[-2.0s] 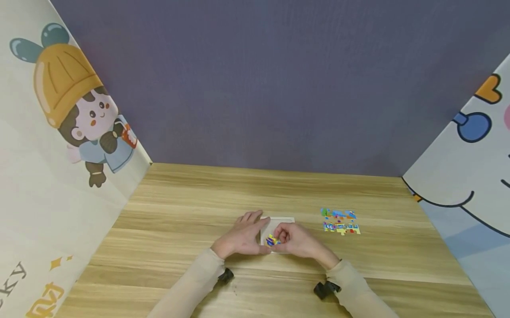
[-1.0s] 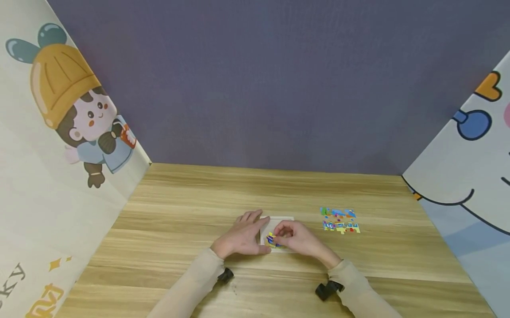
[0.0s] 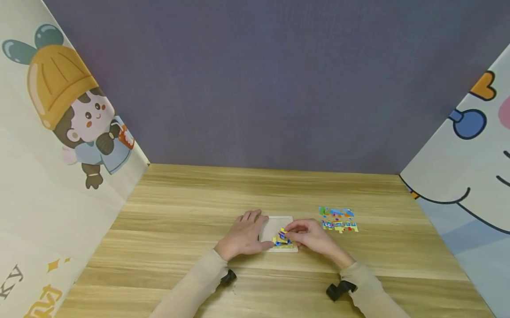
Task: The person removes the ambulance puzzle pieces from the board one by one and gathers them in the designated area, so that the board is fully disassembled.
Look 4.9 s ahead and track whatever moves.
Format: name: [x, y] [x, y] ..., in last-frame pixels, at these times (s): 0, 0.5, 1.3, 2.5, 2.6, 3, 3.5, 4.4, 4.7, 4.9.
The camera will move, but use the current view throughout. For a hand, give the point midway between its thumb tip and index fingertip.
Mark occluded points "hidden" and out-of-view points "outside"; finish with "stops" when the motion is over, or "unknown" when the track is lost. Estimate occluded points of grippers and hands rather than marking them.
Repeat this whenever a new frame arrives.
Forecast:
yellow puzzle piece with a blue stripe: [284, 236] [284, 235] [286, 234] [314, 239] [317, 239] [317, 239] [324, 241] [329, 238] stops
right hand: [288, 236] [288, 236] [290, 236] [320, 238] [322, 238] [321, 243] [329, 246] [334, 242] stops

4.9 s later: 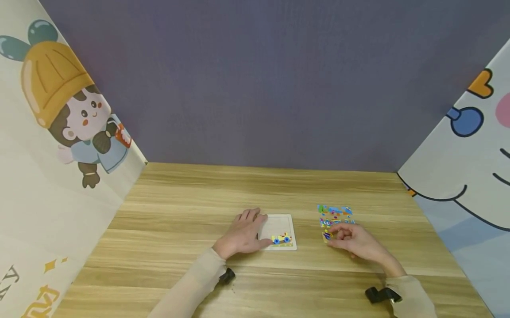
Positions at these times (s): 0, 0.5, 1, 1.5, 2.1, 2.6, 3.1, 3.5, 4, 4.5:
yellow puzzle piece with a blue wheel: [277, 240] [277, 240] [277, 240] [277, 240] [277, 240] [277, 240] [277, 239] [279, 236] [284, 234] [287, 235]
right hand: [332, 240] [318, 240] [297, 241] [283, 242] [281, 243] [283, 243] [284, 240] [286, 239] [292, 237] [293, 233]

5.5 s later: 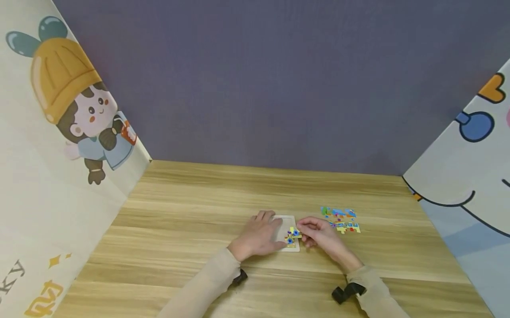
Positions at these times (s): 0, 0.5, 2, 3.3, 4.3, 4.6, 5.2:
yellow puzzle piece with a blue wheel: [295, 233] [293, 232] [317, 229] [348, 237] stops
right hand: [300, 229] [299, 231] [324, 227] [356, 236] stops

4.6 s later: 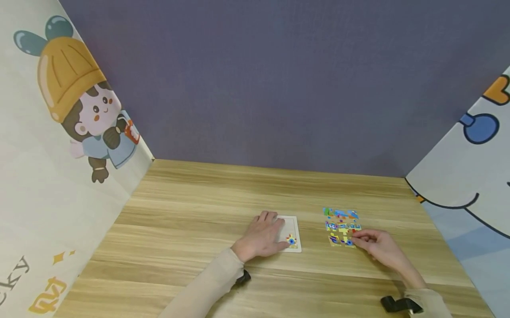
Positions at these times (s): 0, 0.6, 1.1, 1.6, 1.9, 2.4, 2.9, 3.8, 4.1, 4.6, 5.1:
right hand: [355, 241] [355, 239] [350, 234] [332, 231] [312, 235] [293, 243] [293, 243] [295, 239] [295, 239] [297, 237] [299, 236]

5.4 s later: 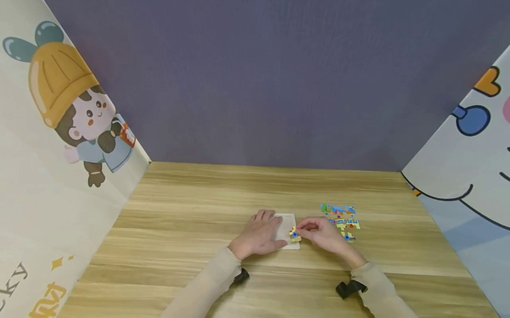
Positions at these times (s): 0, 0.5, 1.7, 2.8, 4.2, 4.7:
yellow puzzle piece with a blue wheel and red spots: [295, 234] [302, 234] [323, 231] [337, 229] [361, 233] [362, 234]
right hand: [299, 233] [306, 231] [329, 229] [344, 226] [367, 231] [367, 233]

